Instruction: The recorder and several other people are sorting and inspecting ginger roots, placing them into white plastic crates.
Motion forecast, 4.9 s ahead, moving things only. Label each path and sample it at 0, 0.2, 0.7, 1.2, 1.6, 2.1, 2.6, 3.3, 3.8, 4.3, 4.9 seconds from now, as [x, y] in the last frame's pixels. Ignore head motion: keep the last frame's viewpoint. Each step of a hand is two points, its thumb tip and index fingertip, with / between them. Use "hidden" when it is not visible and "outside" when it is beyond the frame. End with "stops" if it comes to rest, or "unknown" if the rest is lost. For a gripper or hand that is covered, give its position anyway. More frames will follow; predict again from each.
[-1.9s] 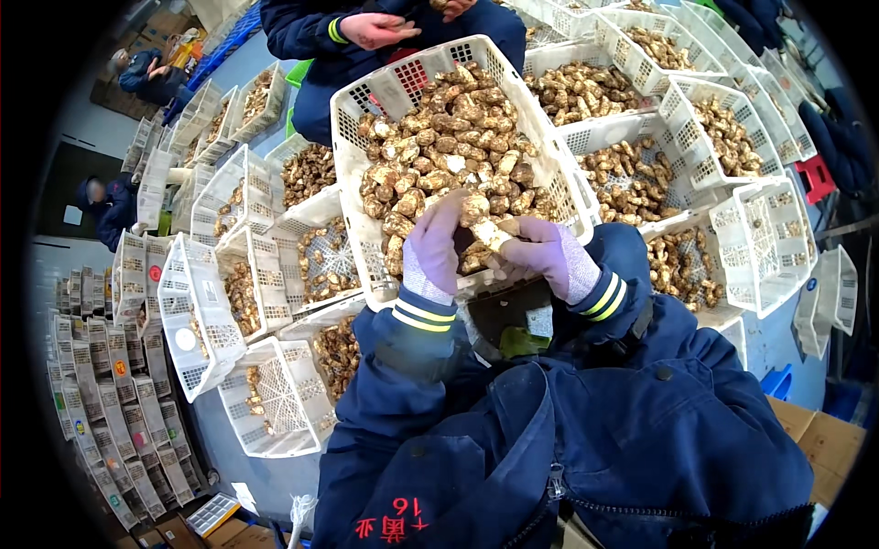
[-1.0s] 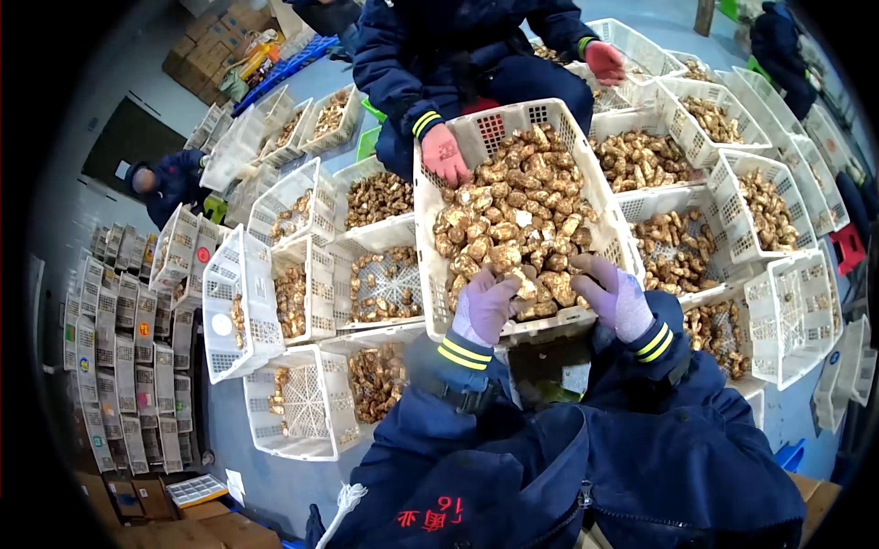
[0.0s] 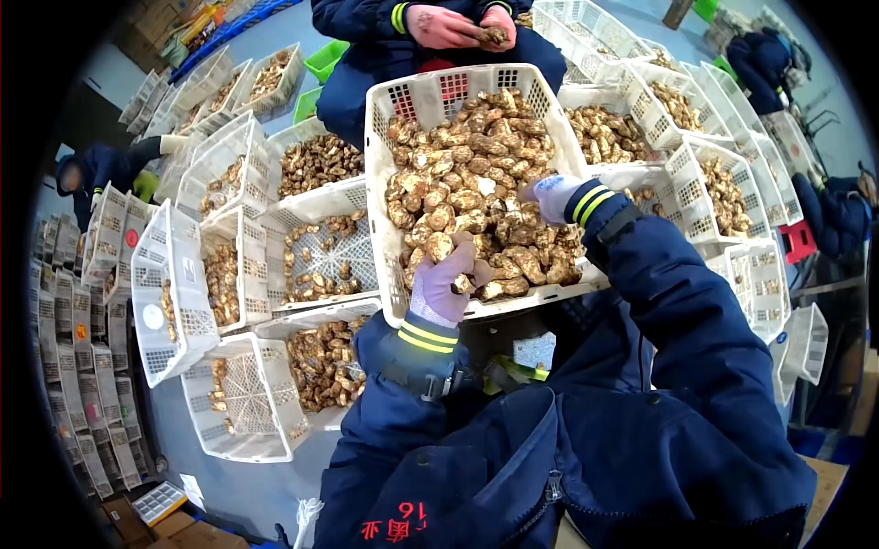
pale mushroom with round cap: [448, 259] [446, 259] [464, 242] [457, 236] [499, 256] [430, 274] [293, 327] [377, 258] [392, 261] [458, 266] [443, 256]
small brown and white mushroom: [529, 194] [536, 196] [521, 248] [550, 258] [529, 258] [470, 272] [312, 317] hidden hidden hidden hidden
brown-capped mushroom with bulbous stem: hidden hidden hidden hidden hidden hidden hidden [464, 224] [480, 224] [522, 255] [520, 248]
left hand: [476, 265]/[478, 249] [461, 250]/[467, 238] [492, 250]/[492, 227] [490, 240]/[494, 220] [524, 284]/[527, 245] [460, 293]/[457, 245] [323, 335]/[310, 312] [409, 253]/[402, 233] [422, 255]/[420, 240] [483, 270]/[492, 253] [480, 277]/[479, 266]
right hand: [546, 207]/[524, 198] [544, 203]/[539, 201] [547, 243]/[525, 232] [555, 272]/[552, 282] [542, 280]/[517, 277] [504, 298]/[479, 295] [566, 244]/[549, 232] [482, 237]/[470, 213] [504, 231]/[490, 202] [550, 237]/[515, 212] [531, 271]/[522, 227]

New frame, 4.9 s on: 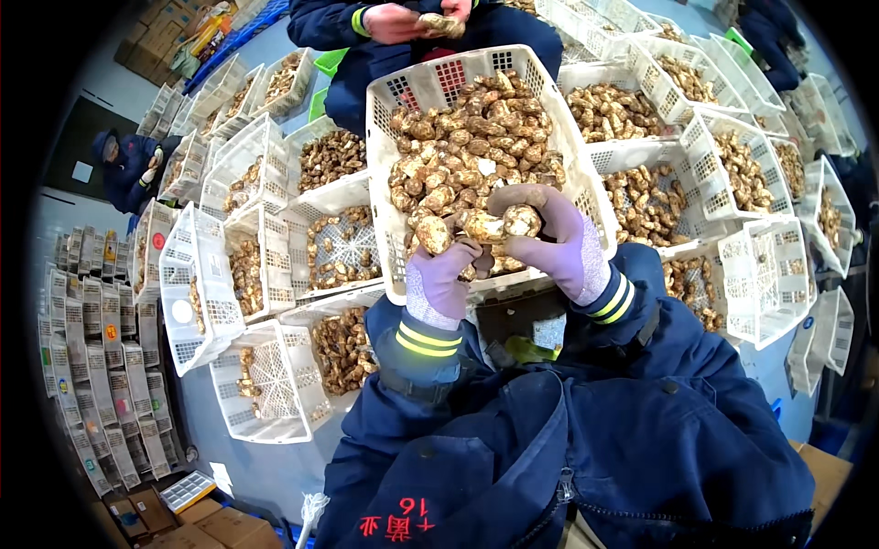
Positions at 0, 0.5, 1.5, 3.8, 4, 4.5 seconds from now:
pale mushroom with round cap: [435, 237] [434, 236] [427, 235] [505, 222] [508, 227] [497, 211]
brown-capped mushroom with bulbous stem: [500, 224] [503, 220] [531, 225] [629, 225] [616, 225] [559, 239]
left hand: [473, 256]/[471, 245] [474, 241]/[472, 218] [465, 235]/[477, 228] [513, 238]/[517, 240] [514, 243]/[519, 241] [522, 219]/[512, 199]
right hand: [511, 246]/[502, 203] [519, 237]/[507, 199] [565, 212]/[523, 186] [644, 227]/[601, 197] [629, 233]/[606, 213] [570, 250]/[565, 251]

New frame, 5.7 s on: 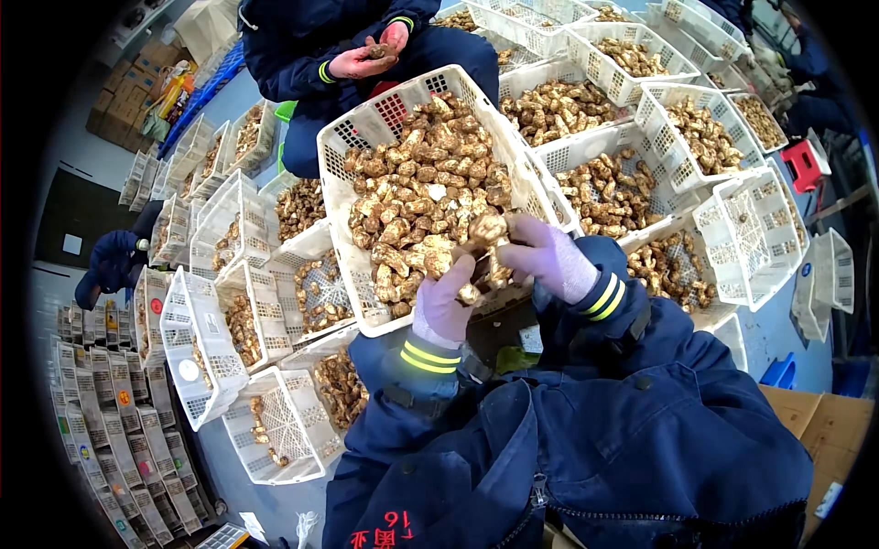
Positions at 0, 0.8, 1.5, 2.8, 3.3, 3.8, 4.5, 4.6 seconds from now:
pale mushroom with round cap: [445, 266] [421, 269] [417, 257] [421, 275] [443, 278] [432, 280] [378, 278] [343, 292]
brown-capped mushroom with bulbous stem: [490, 244] [479, 273] [468, 270] [443, 263] [466, 250] [454, 248] [411, 285] [369, 290]
left hand: [482, 289]/[478, 261] [444, 272]/[452, 251] [426, 246]/[435, 242] [446, 279]/[443, 259] [415, 263]/[440, 243] [375, 264]/[432, 236] [392, 281]/[389, 268] [350, 288]/[352, 274]
right hand: [501, 254]/[500, 240] [497, 265]/[461, 253] [482, 284]/[478, 244] [476, 290]/[466, 251] [490, 268]/[480, 243] [483, 272]/[472, 234] [517, 250]/[513, 234] [522, 249]/[516, 235]

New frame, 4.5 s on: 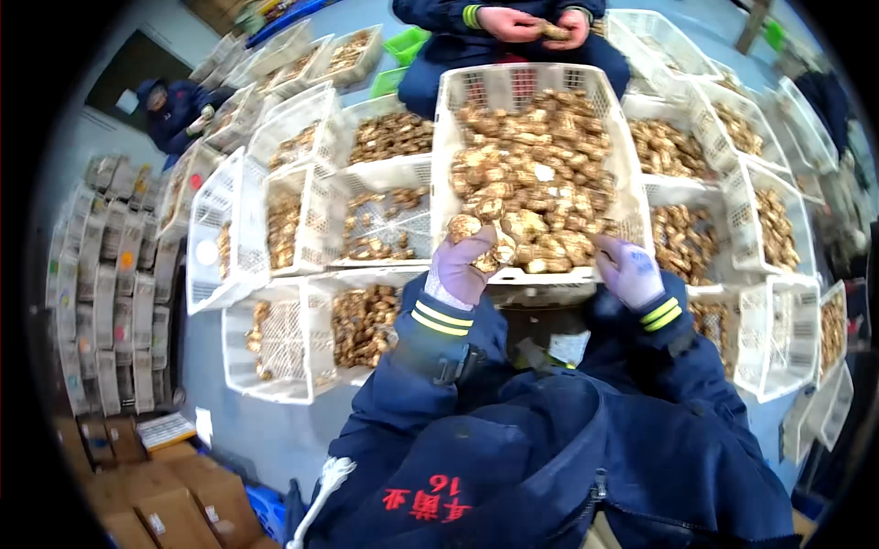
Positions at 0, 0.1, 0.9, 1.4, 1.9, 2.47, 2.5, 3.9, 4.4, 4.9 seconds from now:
pale mushroom with round cap: [466, 231] [422, 232] [536, 230] [575, 217] [589, 247] [531, 241] [534, 241] hidden hidden hidden
brown-capped mushroom with bulbous stem: [496, 250] [449, 239] hidden hidden hidden hidden hidden hidden hidden hidden
left hand: [479, 239]/[480, 225] [432, 230]/[436, 217] [492, 202]/[524, 182] [516, 209]/[545, 211] [496, 209]/[535, 213] [483, 207]/[539, 211] [482, 206]/[538, 211] [528, 150]/[547, 169] [580, 212]/[569, 181] [526, 210]/[506, 205]
right hand: [599, 256]/[599, 241] [603, 257]/[600, 243] [551, 259]/[558, 212] [570, 264]/[571, 250] [606, 250]/[582, 241] [599, 250]/[591, 230] [609, 243]/[601, 224] [741, 339]/[746, 328] [715, 273]/[710, 252] [694, 262]/[688, 242]

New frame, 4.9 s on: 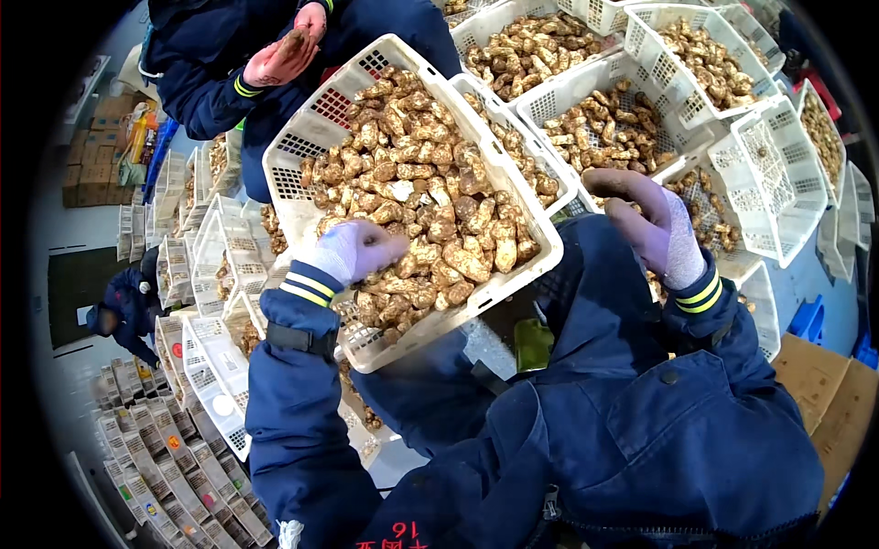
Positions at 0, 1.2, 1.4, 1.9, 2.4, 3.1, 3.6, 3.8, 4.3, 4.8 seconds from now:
large mushroom with frayed white stem: hidden hidden hidden [365, 175] [418, 214] [459, 290] [472, 289] [462, 289] [453, 303] [309, 334]
left hand: [403, 247]/[386, 247] [413, 208]/[392, 189] [415, 208]/[396, 186] [381, 180]/[369, 174] [348, 247]/[382, 212] [450, 304]/[478, 283] [441, 293]/[487, 288] [436, 299]/[476, 292] [432, 313]/[473, 296] [297, 347]/[314, 315]
right hand: [615, 205]/[597, 179] [606, 208]/[588, 183] [604, 206]/[583, 182] [621, 202]/[604, 178] [513, 225]/[500, 153] [473, 241]/[453, 215] [457, 267]/[458, 235] [489, 270]/[453, 252] [474, 296]/[443, 283] [473, 261]/[461, 233]

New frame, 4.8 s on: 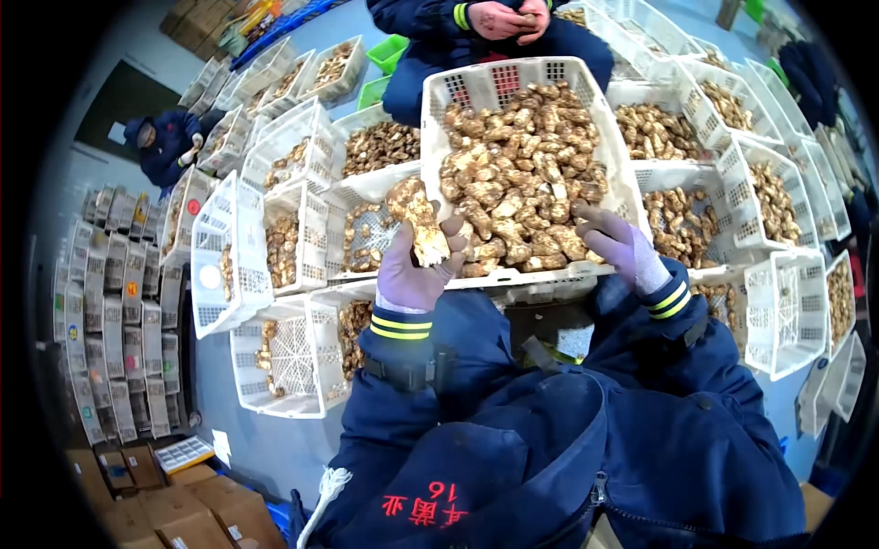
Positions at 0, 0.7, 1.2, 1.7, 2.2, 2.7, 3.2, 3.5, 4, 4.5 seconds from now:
large mushroom with frayed white stem: [419, 221] [332, 268] hidden hidden hidden hidden hidden hidden hidden hidden
thick mottled brown mushroom: hidden hidden hidden [469, 215] [494, 228] [556, 250] [555, 246] [552, 252] [523, 268] [482, 277]
left hand: [401, 225]/[434, 208] [316, 269]/[328, 263] [346, 210]/[352, 193] [456, 222]/[471, 205] [479, 235]/[467, 211] [532, 244]/[551, 237] [538, 239]/[554, 223] [547, 262]/[551, 234] [502, 265]/[529, 235] [458, 266]/[474, 250]
right hand: [590, 237]/[582, 218] [592, 246]/[585, 232] [596, 231]/[586, 220] [591, 245]/[583, 234] [555, 256]/[553, 208] [565, 267]/[552, 219] [586, 249]/[569, 202] [581, 245]/[564, 206] [581, 240]/[576, 229] [581, 240]/[576, 229]

